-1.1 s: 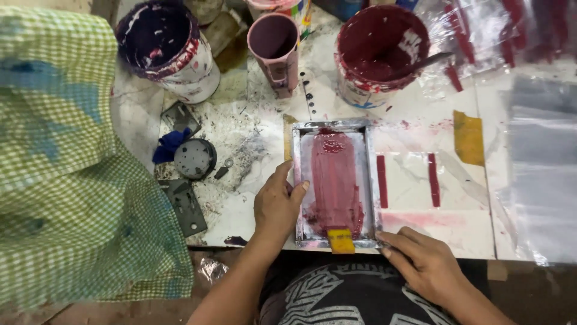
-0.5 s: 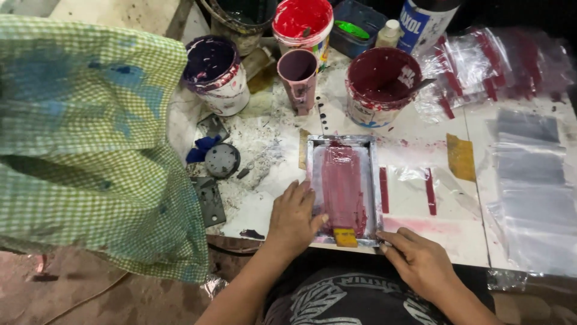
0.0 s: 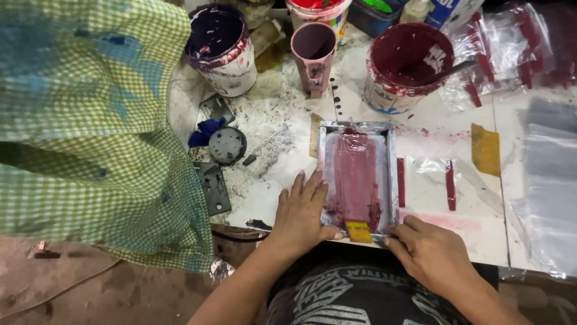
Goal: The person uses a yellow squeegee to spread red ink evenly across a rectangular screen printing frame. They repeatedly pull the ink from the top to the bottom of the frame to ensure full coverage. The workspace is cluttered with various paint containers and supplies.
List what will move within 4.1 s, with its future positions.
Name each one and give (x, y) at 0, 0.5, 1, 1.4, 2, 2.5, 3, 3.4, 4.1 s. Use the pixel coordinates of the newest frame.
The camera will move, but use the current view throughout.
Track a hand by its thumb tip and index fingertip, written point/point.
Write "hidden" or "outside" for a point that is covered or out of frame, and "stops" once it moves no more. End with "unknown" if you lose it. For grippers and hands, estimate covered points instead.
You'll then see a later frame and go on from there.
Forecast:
small yellow squeegee: (358, 232) (355, 225) (362, 146) (353, 162) (360, 153) (358, 148) (355, 143) (352, 146) (351, 225)
right hand: (389, 239)/(389, 231) (356, 225)/(360, 224) (362, 150)/(365, 142) (355, 168)/(355, 164) (362, 156)/(364, 149) (363, 151)/(365, 143) (356, 145)/(357, 140) (354, 150)/(355, 147) (363, 230)/(363, 230)

